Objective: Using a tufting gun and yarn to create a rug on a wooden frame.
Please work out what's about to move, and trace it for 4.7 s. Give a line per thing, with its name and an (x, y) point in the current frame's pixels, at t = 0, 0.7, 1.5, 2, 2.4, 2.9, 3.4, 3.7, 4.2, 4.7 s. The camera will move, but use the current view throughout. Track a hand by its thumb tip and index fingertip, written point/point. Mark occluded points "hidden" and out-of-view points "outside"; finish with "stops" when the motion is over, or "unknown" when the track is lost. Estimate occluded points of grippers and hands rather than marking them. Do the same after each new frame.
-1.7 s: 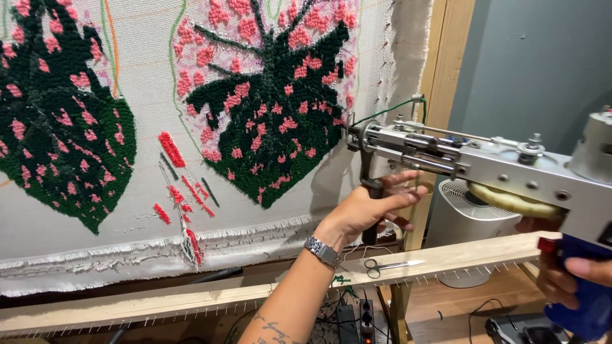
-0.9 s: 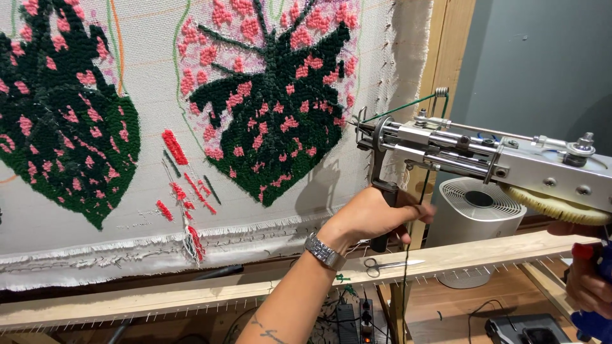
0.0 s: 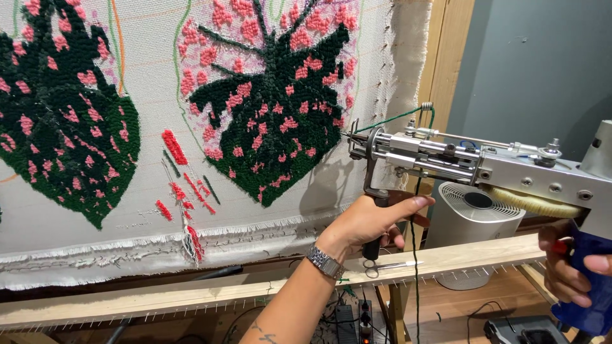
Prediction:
silver and blue tufting gun: (531, 182) (529, 184) (513, 182) (501, 181) (497, 181) (482, 183) (486, 180) (507, 180) (535, 184) (546, 180)
left hand: (420, 200)/(429, 205) (416, 204)/(426, 209) (403, 208)/(417, 212) (407, 210)/(406, 218) (411, 204)/(404, 214) (393, 184)/(393, 194) (384, 184)/(395, 184) (400, 189)/(407, 185) (418, 201)/(433, 194) (424, 201)/(430, 198)
right hand: (585, 257)/(532, 242) (580, 256)/(526, 247) (569, 259)/(528, 259) (561, 259)/(516, 232) (554, 260)/(512, 233) (516, 254)/(492, 232) (522, 250)/(491, 229) (548, 260)/(509, 238) (588, 269)/(584, 298) (593, 272)/(594, 292)

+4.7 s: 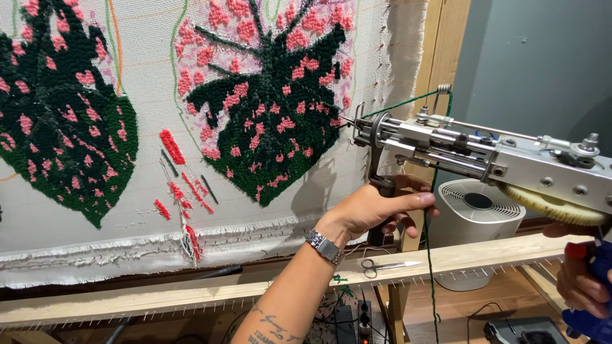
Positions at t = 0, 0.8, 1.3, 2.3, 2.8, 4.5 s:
silver and blue tufting gun: (550, 178) (541, 183) (521, 181) (501, 179) (484, 176) (551, 177)
left hand: (426, 199)/(432, 196) (427, 208)/(438, 211) (407, 211)/(421, 213) (402, 206)/(402, 213) (397, 190)/(401, 194) (422, 194)/(438, 194)
right hand: (598, 271)/(599, 292) (598, 266)/(586, 286) (577, 264)/(560, 280) (558, 262)/(509, 230) (530, 253)/(498, 227) outside/(604, 332)

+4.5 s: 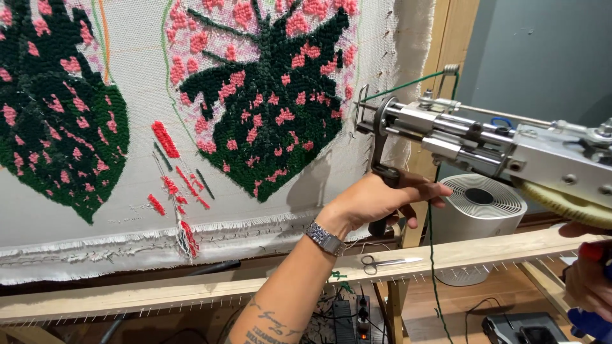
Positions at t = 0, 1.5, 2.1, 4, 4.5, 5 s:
silver and blue tufting gun: (564, 172) (508, 171) (483, 177) (531, 189) (561, 176) (547, 174)
left hand: (432, 188)/(448, 189) (407, 201)/(411, 204) (395, 171)/(397, 181) (417, 198)/(434, 178) (425, 206)/(437, 212) (423, 195)/(440, 203)
right hand: outside/(610, 330) (563, 258)/(516, 228) (516, 252)/(488, 224) unknown

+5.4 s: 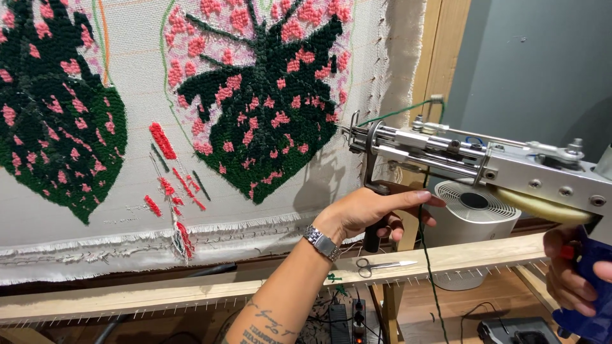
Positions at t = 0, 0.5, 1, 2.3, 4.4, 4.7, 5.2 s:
silver and blue tufting gun: (540, 182) (533, 180) (535, 184) (513, 182) (542, 223) (457, 213) (395, 201)
left hand: (423, 195)/(440, 206) (414, 212)/(427, 217) (418, 199)/(433, 210) (416, 204)/(416, 215) (410, 252)/(426, 246) (355, 260)/(361, 241) (305, 240)/(317, 234)
right hand: (584, 258)/(569, 276) (585, 262)/(538, 254) (573, 249)/(538, 255) (569, 260)/(516, 243) outside (546, 260)/(490, 249) (424, 136)/(396, 144)

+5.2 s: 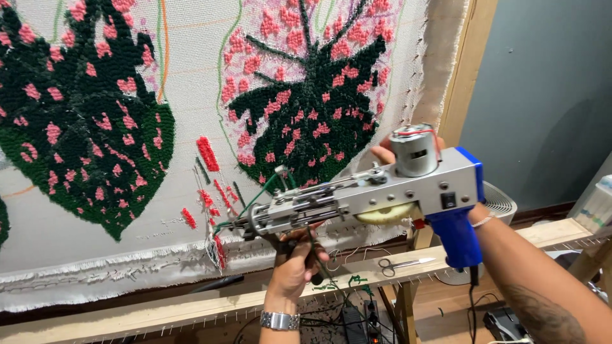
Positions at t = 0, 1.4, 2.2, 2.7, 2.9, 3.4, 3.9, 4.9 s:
silver and blue tufting gun: (392, 196) (412, 242) (389, 233) (392, 249) (396, 252) (407, 233) (450, 234) (458, 236)
small steel scissors: (402, 265) (402, 265) (402, 265) hidden hidden hidden (484, 121) (438, 117)
left hand: (309, 236)/(319, 230) (323, 247)/(329, 246) (298, 235)/(304, 237) (296, 231)/(296, 230) (298, 233)/(296, 230) (304, 225)/(301, 224) (335, 205)/(335, 211) (350, 204)/(351, 199)
right hand: (423, 135)/(395, 143) (378, 168)/(382, 168) (367, 161)/(376, 159) (408, 219)/(405, 218) (458, 235)/(451, 232) (518, 244)/(507, 233) (463, 126)/(459, 119) (412, 124)/(411, 119)

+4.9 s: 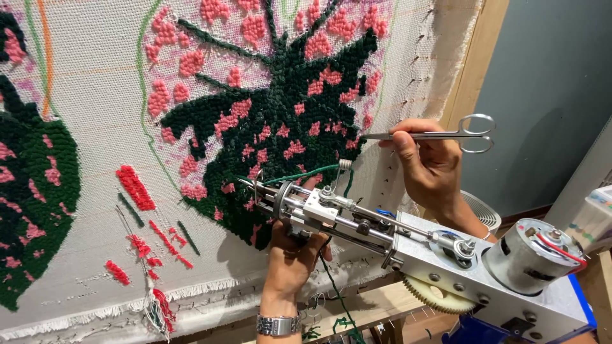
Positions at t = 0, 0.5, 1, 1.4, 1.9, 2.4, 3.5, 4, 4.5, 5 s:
silver and blue tufting gun: (454, 272) (454, 273) (458, 277) (457, 278) (459, 278) (460, 280) (460, 284) (460, 285) (461, 288) (458, 291)
small steel scissors: (435, 135) (445, 129) (427, 136) (442, 129) (447, 125) (432, 131) (443, 129) (425, 135) (437, 131) (438, 127)
left hand: (325, 234)/(326, 227) (323, 239)/(327, 237) (325, 239)/(330, 238) (326, 240)/(330, 238) (327, 239)/(330, 239) (329, 237)/(328, 237) (327, 239)/(329, 236) (326, 238)/(326, 231) (329, 239)/(330, 237) (329, 237)/(325, 232)
right hand: (399, 139)/(397, 132) (414, 132)/(407, 129) (387, 139)/(388, 133) (409, 131)/(402, 131) (415, 126)/(409, 126) (397, 137)/(390, 136) (410, 132)/(405, 131) (384, 140)/(387, 134) (400, 137)/(396, 136) (403, 134)/(399, 135)

